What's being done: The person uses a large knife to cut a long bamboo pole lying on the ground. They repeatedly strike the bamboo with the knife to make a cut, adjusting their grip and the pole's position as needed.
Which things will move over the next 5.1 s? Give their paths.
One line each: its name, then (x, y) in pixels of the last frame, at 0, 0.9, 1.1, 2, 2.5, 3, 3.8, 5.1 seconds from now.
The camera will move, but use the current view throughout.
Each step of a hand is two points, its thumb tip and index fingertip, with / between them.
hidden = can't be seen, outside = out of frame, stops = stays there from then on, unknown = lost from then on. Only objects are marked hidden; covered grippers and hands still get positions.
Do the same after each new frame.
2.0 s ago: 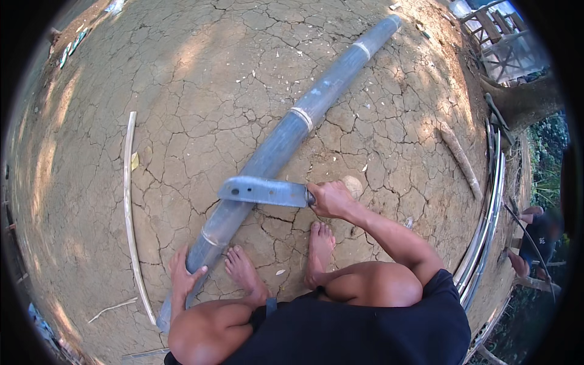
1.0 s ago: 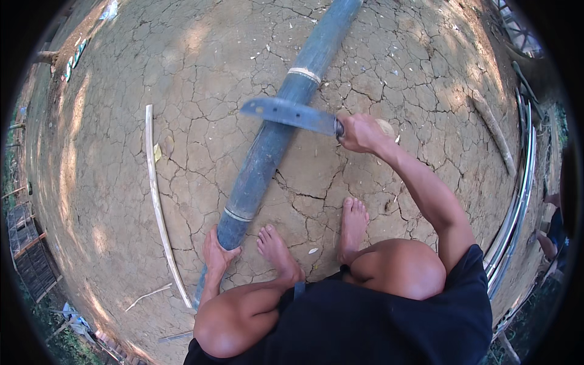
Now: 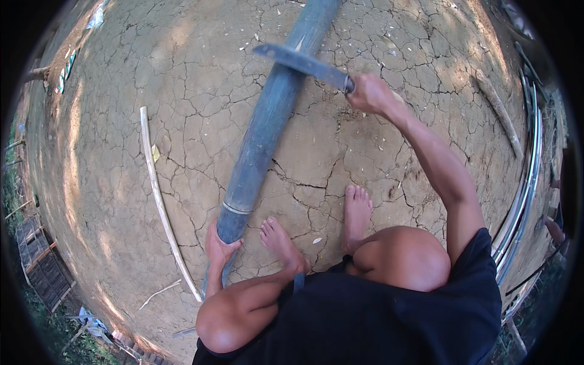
thick green bamboo pole: (285, 80) (282, 79) (280, 83) (272, 78) (285, 82) (304, 73) (307, 37) (311, 51)
large knife with holes in the blade: (317, 69) (311, 81) (305, 104) (305, 71) (413, 68) (413, 154) (421, 147) (410, 151)
left hand: (240, 242)/(219, 220) (235, 237)/(220, 212) (234, 242)/(218, 217) (229, 236)/(209, 210) (236, 253)/(209, 231) (244, 235)/(219, 213) (223, 242)/(198, 240) (257, 230)/(226, 221)
right hand: (355, 92)/(355, 92) (350, 96)/(350, 92) (346, 107)/(346, 102) (339, 96)/(338, 91) (405, 97)/(407, 107) (404, 187)/(407, 188) (413, 182)/(417, 183) (404, 181)/(410, 180)

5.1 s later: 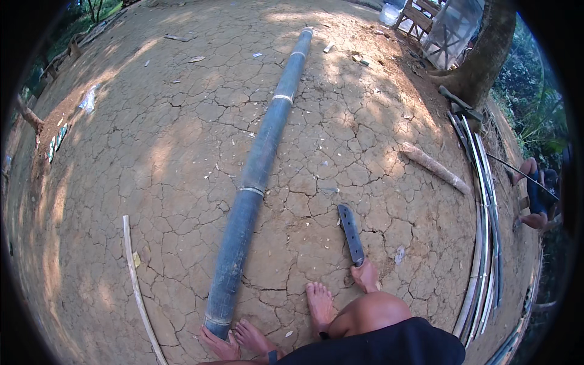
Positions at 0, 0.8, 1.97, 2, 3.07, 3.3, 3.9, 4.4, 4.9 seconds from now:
thick green bamboo pole: (255, 177) (252, 178) (246, 176) (245, 177) (256, 181) (259, 178) (257, 180) (244, 174) (246, 169)
large knife with holes in the blade: (353, 240) (354, 239) (276, 243) (271, 243) (256, 251) (266, 197) (266, 215) (263, 178) (257, 185)
left hand: (231, 333)/(202, 326) (240, 335)/(212, 324) (221, 328)/(195, 315) (222, 329)/(196, 316) (248, 338)/(222, 319) (251, 339)/(224, 318) (244, 339)/(214, 320) (230, 335)/(202, 319) (234, 334)/(220, 316)
right hand: (355, 267)/(361, 264) (356, 266)/(361, 264) (305, 262)/(309, 252) (301, 262)/(304, 251) (291, 239)/(290, 233) (299, 208)/(299, 203) (301, 212)/(300, 206) (292, 199)/(293, 193) (287, 200)/(288, 194)

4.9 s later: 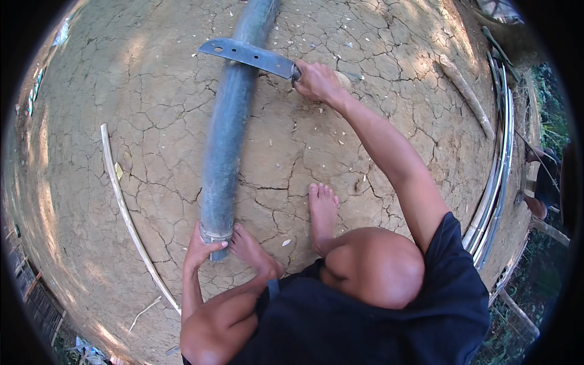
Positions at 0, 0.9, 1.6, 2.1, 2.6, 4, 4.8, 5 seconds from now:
thick green bamboo pole: (247, 44) (241, 62) (236, 65) (238, 63) (238, 58) (239, 59) (242, 58) (238, 62)
large knife with holes in the blade: (261, 59) (275, 55) (259, 112) (270, 70) (271, 55) (273, 51) (273, 59) (266, 98)
left hand: (226, 244)/(211, 221) (231, 255)/(202, 234) (219, 252)/(189, 234) (221, 248)/(191, 231) (214, 241)/(184, 226) (223, 250)/(194, 230) (226, 250)/(193, 232) (220, 247)/(188, 231)
right hand: (299, 78)/(300, 72) (305, 89)/(308, 84) (302, 107)/(301, 100) (305, 89)/(306, 84) (302, 89)/(306, 84) (304, 83)/(305, 79) (310, 83)/(309, 80) (307, 91)/(306, 87)

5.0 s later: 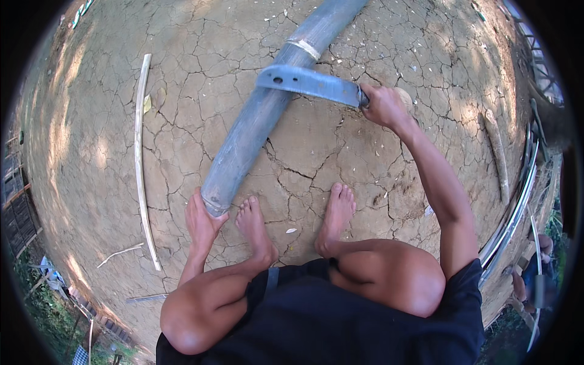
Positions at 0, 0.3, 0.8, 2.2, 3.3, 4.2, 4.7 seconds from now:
thick green bamboo pole: (308, 43) (311, 45) (315, 47) (324, 49) (317, 48) (316, 52) (331, 55)
large knife with holes in the blade: (324, 87) (325, 85) (318, 92) (354, 56) (344, 55) (342, 68) (362, 67)
left hand: (224, 213)/(198, 187) (226, 209)/(200, 186) (228, 209)/(204, 183) (236, 209)/(211, 187) (221, 203)/(197, 180) (227, 205)/(203, 175) (230, 203)/(207, 181)
right hand: (365, 95)/(365, 92) (364, 101)/(365, 94) (357, 105)/(358, 99) (376, 90)/(380, 87) (363, 93)/(366, 91) (373, 98)/(377, 95) (376, 107)/(380, 100)

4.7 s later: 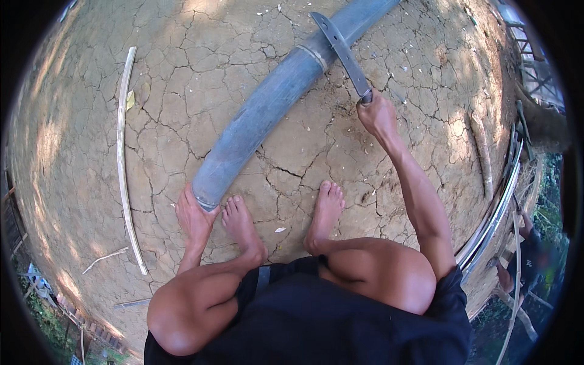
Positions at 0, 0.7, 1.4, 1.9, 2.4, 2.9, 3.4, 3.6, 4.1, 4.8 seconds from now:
thick green bamboo pole: (318, 52) (309, 52) (316, 56) (315, 54) (314, 53) (307, 49) (310, 50) (305, 52) (311, 50) (302, 52)
large knife with holes in the blade: (349, 64) (321, 89) (304, 129) (357, 70) (399, 69) (315, 97) (305, 106) (300, 98) (358, 65) (303, 102)
left hand: (215, 206)/(191, 184) (213, 207)/(187, 185) (222, 203)/(190, 190) (221, 207)/(189, 191) (217, 211)/(191, 180) (205, 201)/(180, 174) stops
right hand: (362, 104)/(366, 97) (350, 118)/(351, 110) (346, 131)/(347, 123) (362, 110)/(363, 105) (385, 104)/(389, 111) (338, 132)/(344, 127) (343, 121)/(346, 115) (336, 122)/(339, 117) (363, 102)/(366, 96) (327, 135)/(333, 124)

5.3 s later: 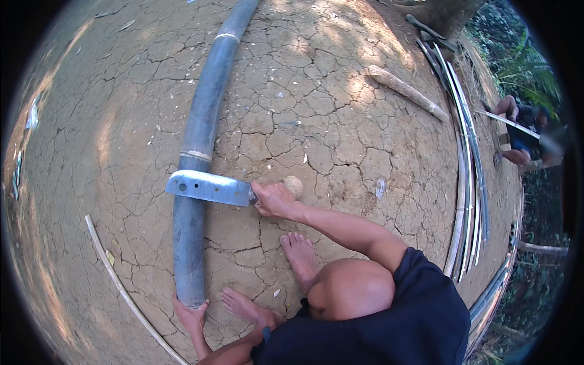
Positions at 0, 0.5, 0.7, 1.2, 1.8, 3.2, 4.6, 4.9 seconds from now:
thick green bamboo pole: (198, 146) (200, 147) (203, 143) (200, 145) (208, 142) (203, 143) (210, 143) (210, 142)
large knife with holes in the blade: (222, 190) (222, 190) (226, 186) (234, 176) (231, 183) (226, 186) (224, 197) (223, 212)
right hand: (260, 203)/(261, 192) (259, 203)/(260, 193) (261, 200)/(261, 188) (266, 194)/(264, 182) (264, 200)/(264, 187) (261, 204)/(260, 189) (264, 210)/(262, 197) (265, 216)/(261, 203)

